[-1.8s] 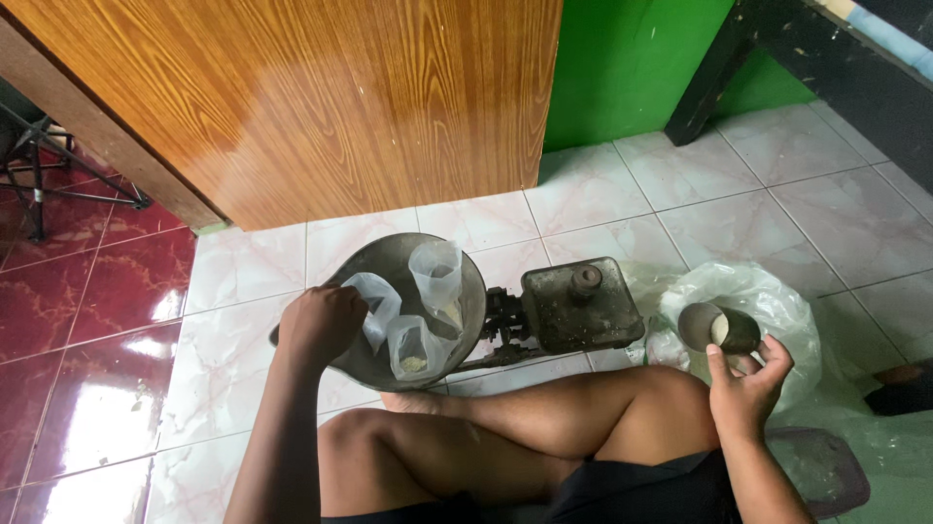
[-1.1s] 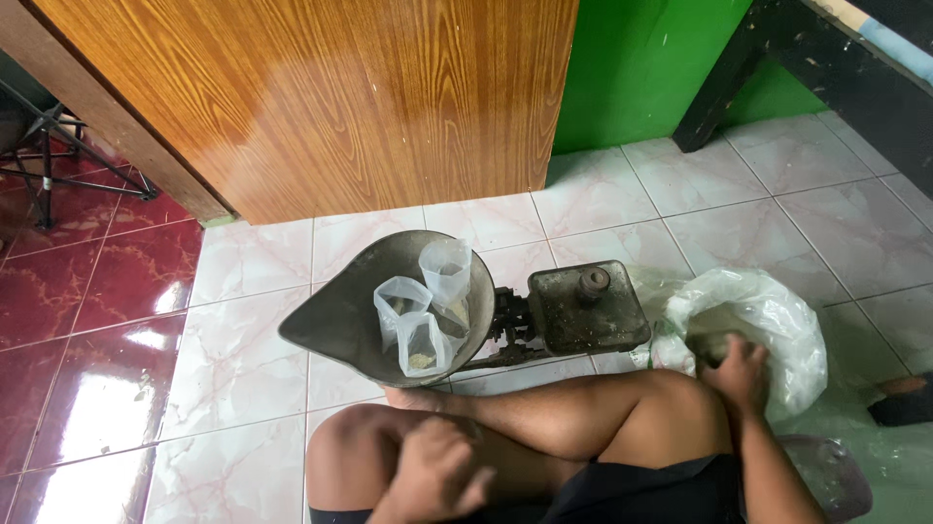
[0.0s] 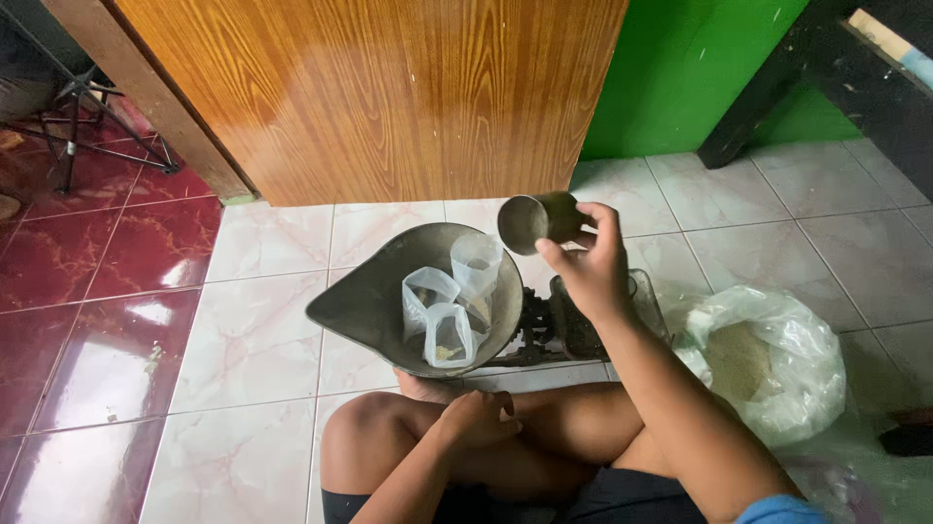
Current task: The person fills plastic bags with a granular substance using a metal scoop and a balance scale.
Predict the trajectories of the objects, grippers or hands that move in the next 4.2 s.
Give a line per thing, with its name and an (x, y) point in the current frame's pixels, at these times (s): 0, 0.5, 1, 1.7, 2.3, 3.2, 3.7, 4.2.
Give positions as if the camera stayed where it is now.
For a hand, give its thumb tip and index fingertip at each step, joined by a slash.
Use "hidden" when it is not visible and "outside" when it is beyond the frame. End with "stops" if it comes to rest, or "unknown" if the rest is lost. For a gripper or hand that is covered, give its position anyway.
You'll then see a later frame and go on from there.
rusty metal can scoop: (539, 221) (492, 220) (500, 222) (723, 349) (715, 350) (710, 352) (726, 351) (754, 373)
small clear plastic bag: (427, 295) (427, 295) (427, 295) (427, 295) (427, 295) (410, 290) (414, 284) (399, 286)
left hand: (519, 426)/(509, 414) (517, 426)/(509, 412) (518, 424)/(508, 412) (397, 454)/(382, 461) (394, 307)/(406, 311) (391, 307)/(387, 302) (410, 299)/(398, 278) (482, 437)/(474, 427)
right hand: (543, 246)/(577, 212) (491, 259)/(505, 218) (498, 261)/(522, 229) (716, 372)/(765, 359) (710, 375)/(758, 361) (706, 375)/(752, 359) (723, 372)/(768, 365) (737, 382)/(788, 369)

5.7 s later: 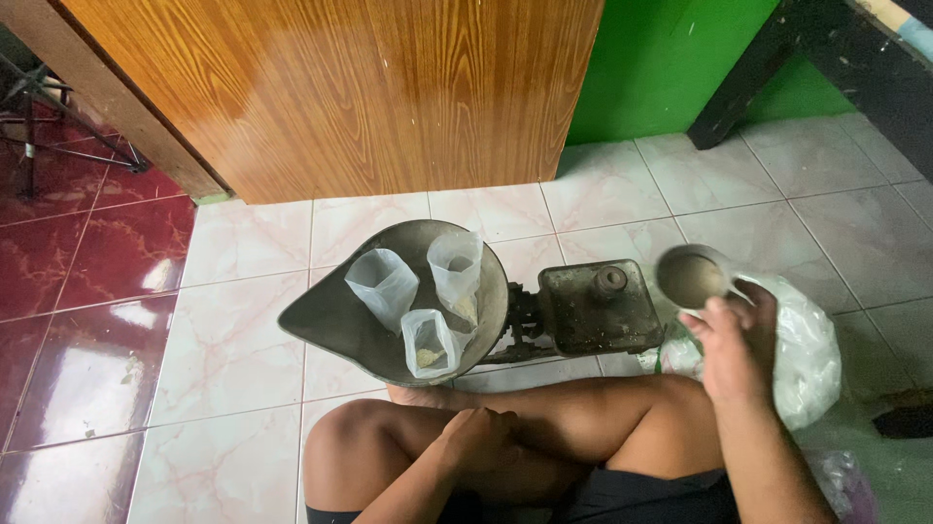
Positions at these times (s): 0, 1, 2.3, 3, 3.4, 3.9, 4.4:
rusty metal can scoop: (694, 279) (362, 223) (754, 334) (465, 299) (433, 313) (481, 302) (759, 338)
right hand: (713, 304)/(734, 286) (385, 263)/(375, 225) (768, 339)/(780, 347) (465, 341)/(501, 285) (435, 359)/(442, 312) (485, 356)/(521, 313) (749, 345)/(794, 340)

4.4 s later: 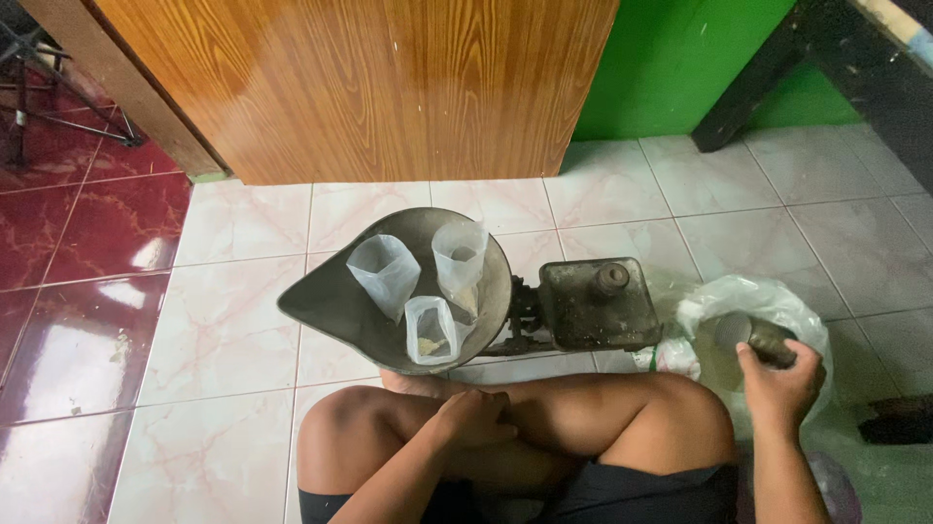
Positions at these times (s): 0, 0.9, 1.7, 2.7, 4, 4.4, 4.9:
rusty metal can scoop: (755, 339) (755, 335) (542, 301) (441, 300) (372, 214) (378, 208) (412, 228)
right hand: (745, 345)/(789, 343) (767, 342)/(780, 354) (555, 336)/(591, 288) (437, 346)/(463, 298) (378, 258)/(383, 210) (377, 237)/(403, 192) (425, 256)/(454, 207)

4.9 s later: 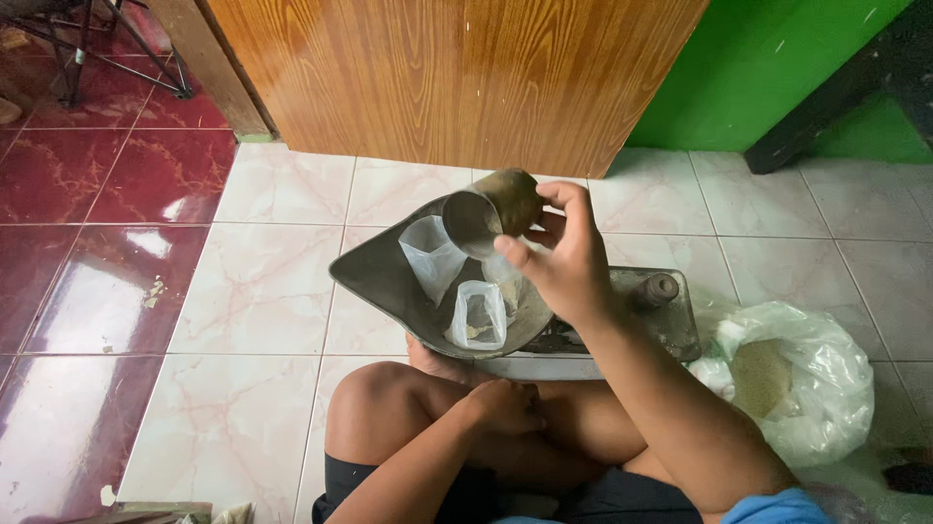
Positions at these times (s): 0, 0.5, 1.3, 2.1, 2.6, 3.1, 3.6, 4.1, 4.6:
rusty metal can scoop: (491, 213) (508, 281) (518, 270) (511, 280) (508, 282) stops
right hand: (503, 242)/(537, 196) (499, 330)/(535, 283) (513, 317)/(560, 266) (507, 328)/(534, 271) (504, 331)/(530, 271) (504, 326)/(531, 271) (503, 332)/(531, 273) stops

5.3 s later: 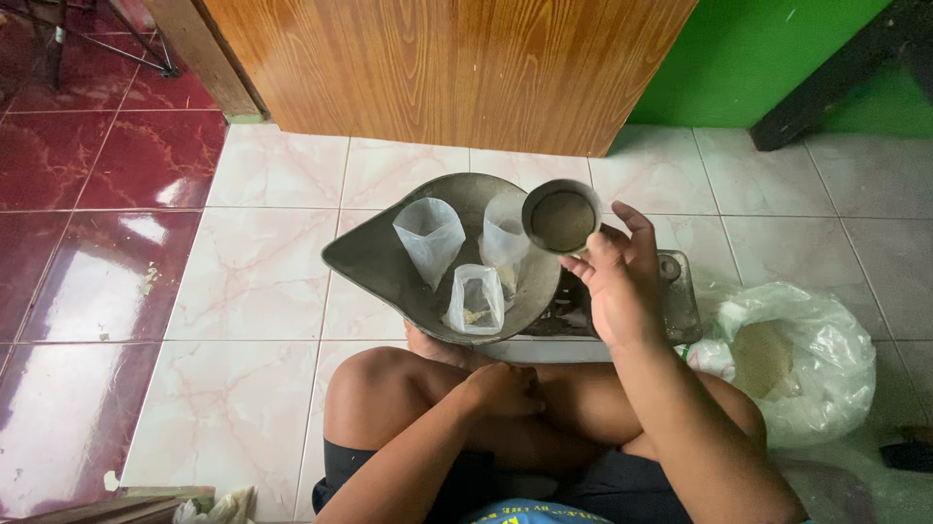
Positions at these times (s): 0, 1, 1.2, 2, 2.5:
rusty metal can scoop: (561, 218) (540, 175) (548, 178) (418, 185) (644, 187)
right hand: (593, 240)/(614, 210) (531, 218)/(556, 167) (545, 204)/(585, 158) (440, 228)/(417, 179) (640, 239)/(701, 189)

